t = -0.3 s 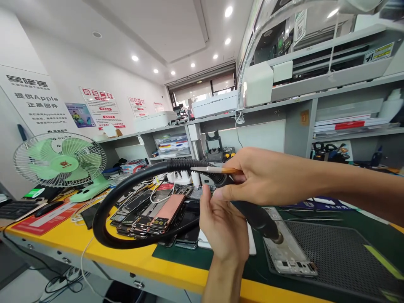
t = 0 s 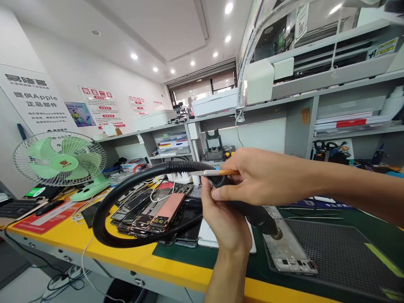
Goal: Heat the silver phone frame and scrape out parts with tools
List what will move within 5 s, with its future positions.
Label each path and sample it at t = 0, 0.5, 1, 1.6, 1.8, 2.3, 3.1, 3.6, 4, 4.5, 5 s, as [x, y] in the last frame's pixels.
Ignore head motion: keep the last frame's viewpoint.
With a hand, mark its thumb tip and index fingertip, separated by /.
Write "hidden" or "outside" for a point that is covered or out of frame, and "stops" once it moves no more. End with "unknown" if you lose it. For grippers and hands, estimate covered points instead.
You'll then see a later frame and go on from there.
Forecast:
black hot air gun with hose: [247, 209] [243, 208] [247, 201] [246, 200] [245, 198] [245, 198] [245, 196] [244, 197] [244, 196] [240, 190] [243, 193]
orange-handled scraper knife: [222, 173] [228, 162] [255, 186] [258, 186] [259, 184] [260, 183] [262, 181] [261, 180] [265, 182] [256, 171] [258, 173]
left hand: [203, 176]/[229, 167] [185, 173]/[229, 177] [186, 171]/[229, 181] [223, 167]/[227, 169] [238, 174]/[236, 177] [248, 179]/[248, 186] [189, 182]/[230, 170] [196, 189]/[230, 177] [192, 190]/[228, 179] [221, 167]/[226, 167] [226, 173]/[236, 170]
right hand: [218, 195]/[247, 188] [214, 196]/[234, 195] [248, 218]/[269, 206] [245, 217]/[261, 212] [244, 215]/[262, 211] [241, 213]/[266, 209] [244, 213]/[273, 207] [241, 212]/[268, 209] [243, 213]/[250, 211] [248, 210]/[250, 206] [246, 213]/[268, 202]

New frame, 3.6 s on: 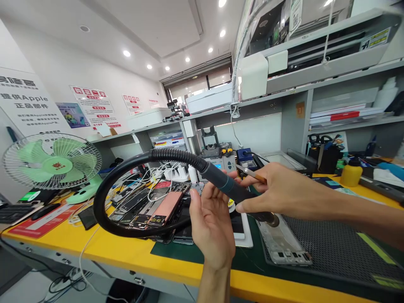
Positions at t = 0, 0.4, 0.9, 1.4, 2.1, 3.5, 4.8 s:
black hot air gun with hose: [239, 193] [239, 192] [234, 186] [236, 189] [237, 186] [231, 188] [236, 199]
orange-handled scraper knife: [256, 175] [259, 177] [249, 166] [252, 168] [253, 166] [250, 167] [266, 175]
left hand: [189, 187]/[224, 174] [186, 188]/[221, 175] [214, 164]/[220, 164] [219, 170]/[229, 166] [215, 171]/[232, 167] [188, 150]/[220, 162] [213, 152]/[229, 181]
right hand: [236, 208]/[262, 204] [237, 209]/[245, 207] [242, 206]/[245, 201] [240, 209]/[262, 197] [240, 204]/[241, 201] [236, 205]/[254, 195] [251, 193]/[252, 200]

